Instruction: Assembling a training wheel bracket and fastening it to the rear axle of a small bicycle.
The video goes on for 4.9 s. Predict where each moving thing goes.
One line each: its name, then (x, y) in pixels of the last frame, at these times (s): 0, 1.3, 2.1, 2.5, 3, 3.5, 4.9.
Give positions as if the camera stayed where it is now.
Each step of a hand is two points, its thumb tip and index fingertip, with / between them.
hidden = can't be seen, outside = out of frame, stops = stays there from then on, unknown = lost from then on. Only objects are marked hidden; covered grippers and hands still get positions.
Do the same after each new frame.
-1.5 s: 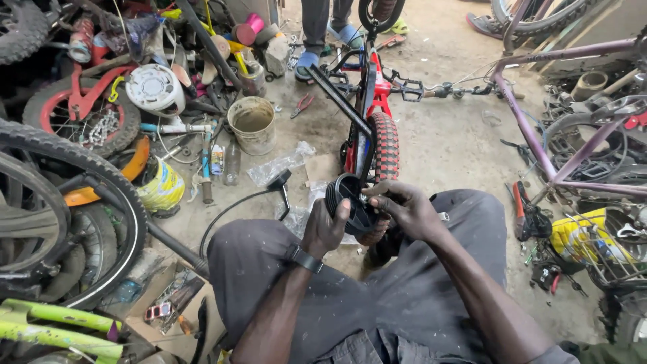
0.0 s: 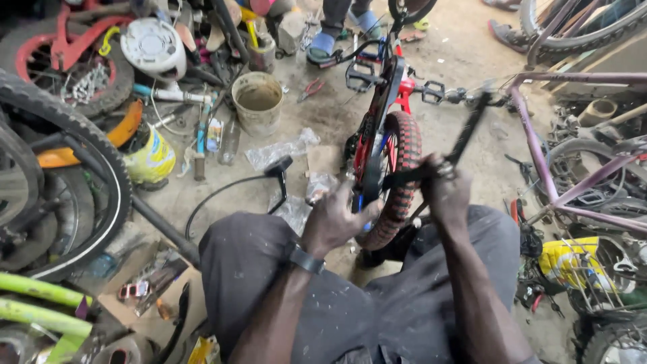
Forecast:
black training wheel with bracket: (376, 182) (367, 159) (365, 158) (363, 159) (374, 160) (368, 170) (313, 154)
silver offset ring spanner: (430, 194) (403, 194) (401, 194) (401, 193) (401, 194) (398, 196) (340, 178)
L-shaped socket wrench: hidden (302, 217) (301, 219) (304, 213) (304, 209) (307, 210) (280, 154)
left hand: (384, 204)/(363, 195) (314, 150)/(328, 158) (325, 162)/(331, 162) (329, 162)/(334, 153) (327, 156)/(335, 157) (340, 166)/(343, 162) (306, 154)/(297, 150)
right hand: (431, 156)/(417, 173) (431, 154)/(416, 153) (431, 153)/(416, 153) (429, 154)/(415, 153) (435, 155)/(420, 153) (428, 157)/(413, 156) (332, 141)/(327, 136)

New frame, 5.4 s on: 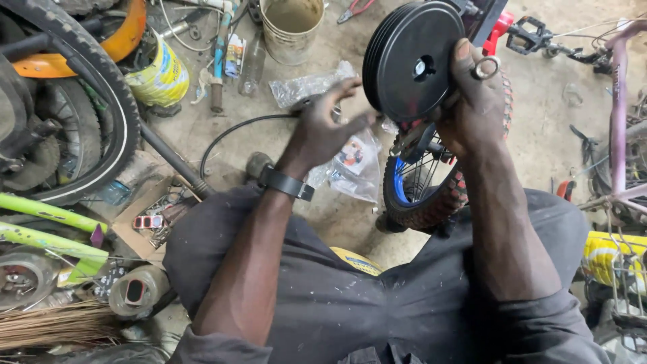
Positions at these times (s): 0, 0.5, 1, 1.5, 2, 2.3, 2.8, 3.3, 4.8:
black training wheel with bracket: (414, 63) (431, 53) (426, 22) (447, 38) (416, 12) (446, 49) (433, 35) (463, 65) (522, 103)
silver offset ring spanner: (437, 115) (447, 130) (448, 146) (488, 137) (495, 149) (491, 143) (479, 135) (487, 142) (460, 175)
L-shaped socket wrench: (333, 114) (346, 118) (347, 117) (355, 123) (350, 116) (362, 130) (357, 121) (369, 131) (390, 158)
left hand: (371, 117)/(357, 80) (373, 104)/(368, 100) (367, 104)/(363, 122) (379, 112)/(371, 132) (371, 102)/(371, 122) (390, 117)/(379, 140) (379, 107)/(376, 128) (397, 117)/(385, 136) (452, 165)/(409, 171)
right hand: (467, 48)/(439, 49) (493, 59)/(460, 54) (470, 96)/(443, 75) (551, 76)/(529, 48) (558, 88)/(515, 67) (549, 80)/(534, 46) (519, 83)/(492, 70) (520, 83)/(519, 50) (531, 100)/(509, 81)

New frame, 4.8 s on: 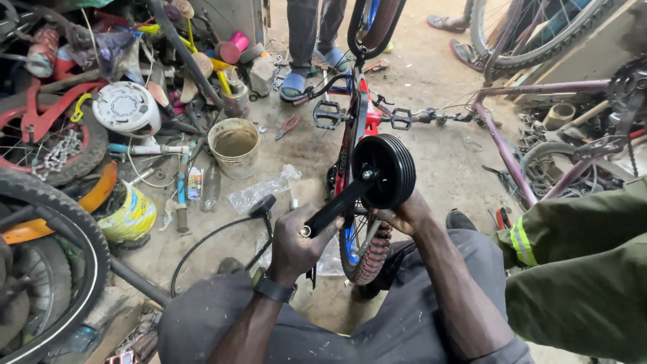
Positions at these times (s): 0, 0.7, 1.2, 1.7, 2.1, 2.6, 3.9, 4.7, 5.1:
black training wheel with bracket: (382, 172) (365, 163) (346, 160) (323, 159) (308, 159) (297, 179) (297, 177) (318, 182) (269, 169)
silver offset ring spanner: (375, 229) (393, 204) (377, 205) (381, 199) (374, 201) (381, 205) (344, 182) (361, 246) (332, 241)
L-shaped socket wrench: (302, 226) (284, 221) (292, 233) (286, 237) (308, 266) (304, 260) hidden hidden hidden
left hand: (344, 221)/(319, 232) (340, 221)/(319, 231) (324, 222)/(306, 237) (304, 221)/(289, 180) (307, 214)/(288, 171) (281, 230)/(297, 195) (278, 225)/(280, 183) (306, 216)/(311, 224) (282, 217)/(276, 204)
right hand: (396, 168)/(382, 160) (402, 172)/(381, 170) (371, 188)/(361, 160) (344, 196)/(340, 156) (341, 191)/(332, 164) (357, 179)/(345, 148) (349, 170)/(330, 163) (336, 180)/(329, 174) (302, 216)/(307, 198)

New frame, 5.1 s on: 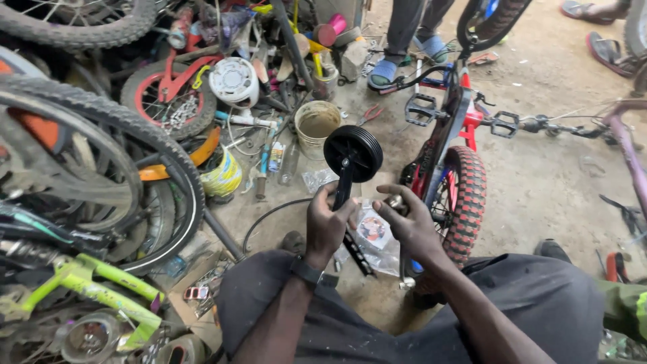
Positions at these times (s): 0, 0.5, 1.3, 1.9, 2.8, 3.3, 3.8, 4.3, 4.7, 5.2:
black training wheel with bracket: (352, 155) (264, 165) (308, 150) (363, 165) (356, 164) (320, 155) (328, 160) (337, 180) (367, 233) (387, 266)
silver offset ring spanner: (400, 238) (342, 235) (394, 229) (382, 201) (374, 203) (381, 176) (381, 198) (366, 274) (357, 325) (360, 347)
L-shaped socket wrench: hidden hidden hidden hidden hidden hidden (341, 240) (428, 199) (446, 225) (467, 267)
left hand: (356, 203)/(351, 189) (306, 174)/(303, 174) (335, 188)/(339, 179) (363, 189)/(368, 195) (356, 182)/(363, 186) (319, 169)/(332, 178) (313, 172)/(333, 183) (323, 189)/(334, 203) (347, 244)/(362, 244) (371, 261)/(369, 272)
right hand: (376, 207)/(383, 189) (334, 239)/(346, 223) (364, 212)/(370, 209) (370, 203)/(373, 182) (371, 202)/(368, 198) (375, 233)/(363, 232) (354, 213)/(353, 211) (453, 182)/(445, 171) (458, 219)/(447, 221) (495, 279)/(464, 275)

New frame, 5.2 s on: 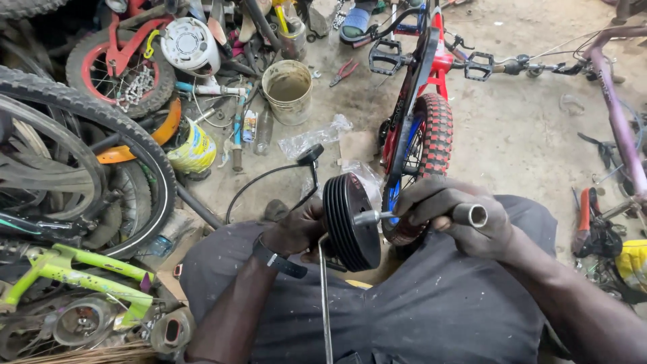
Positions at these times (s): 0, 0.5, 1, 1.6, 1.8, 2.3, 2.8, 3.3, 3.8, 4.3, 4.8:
black training wheel with bracket: (350, 222) (371, 244) (383, 302) (399, 356) (399, 361) (401, 356) (389, 320) (253, 116) (266, 110) (267, 104) (296, 112)
silver offset ring spanner: (326, 303) (344, 311) (366, 360) outside outside outside (347, 352) (306, 163) (292, 145) (299, 139) (329, 151)
L-shaped socket wrench: (414, 213) (435, 239) (442, 286) (475, 339) (478, 342) (477, 334) (459, 285) (372, 150) (341, 203) hidden hidden
left hand: (333, 219)/(331, 230) (353, 239)/(348, 245) (364, 307)/(358, 313) outside outside outside (360, 335)/(373, 334) (251, 137)/(266, 141) (268, 127)/(274, 136) (270, 121)/(279, 126) (277, 118)/(307, 132)
right hand: (441, 222)/(414, 222) (453, 252)/(427, 249) (466, 300)/(423, 294) (454, 332)/(464, 337) (454, 327)/(466, 338) (459, 322)/(462, 306) (444, 280)/(440, 261) (355, 152)/(350, 151) (333, 204)/(333, 203) (356, 159)/(364, 158) (327, 152)/(327, 158)

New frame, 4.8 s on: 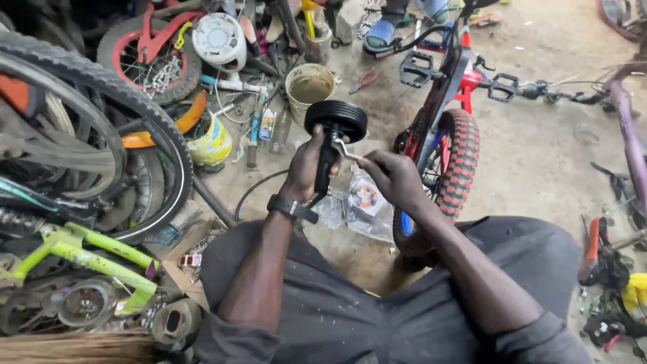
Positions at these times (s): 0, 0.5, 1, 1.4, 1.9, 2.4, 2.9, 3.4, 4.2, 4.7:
black training wheel with bracket: (336, 122) (362, 152) (357, 143) (353, 145) (360, 154) (355, 149) (343, 140) (319, 122) (356, 151) (344, 168)
silver offset ring spanner: (364, 162) (413, 171) (420, 163) (405, 176) (399, 182) (395, 189) (384, 216) (364, 222) hidden hidden
left hand: (318, 127)/(343, 141) (357, 168)/(359, 171) (347, 168)/(347, 163) (345, 168)/(342, 165) (352, 173)/(349, 172) (347, 169)/(344, 167) (340, 164)/(340, 162) (318, 143)/(328, 144) (331, 139)/(327, 138) (318, 150)/(315, 141)
right hand: (362, 162)/(362, 169) (405, 141)/(393, 153) (412, 150)/(405, 157) (399, 155)/(396, 142) (395, 160)/(393, 152) (389, 170)/(388, 161) (379, 203)/(381, 197) (356, 231)/(361, 227) (350, 186)/(353, 184) (353, 212)/(358, 209)

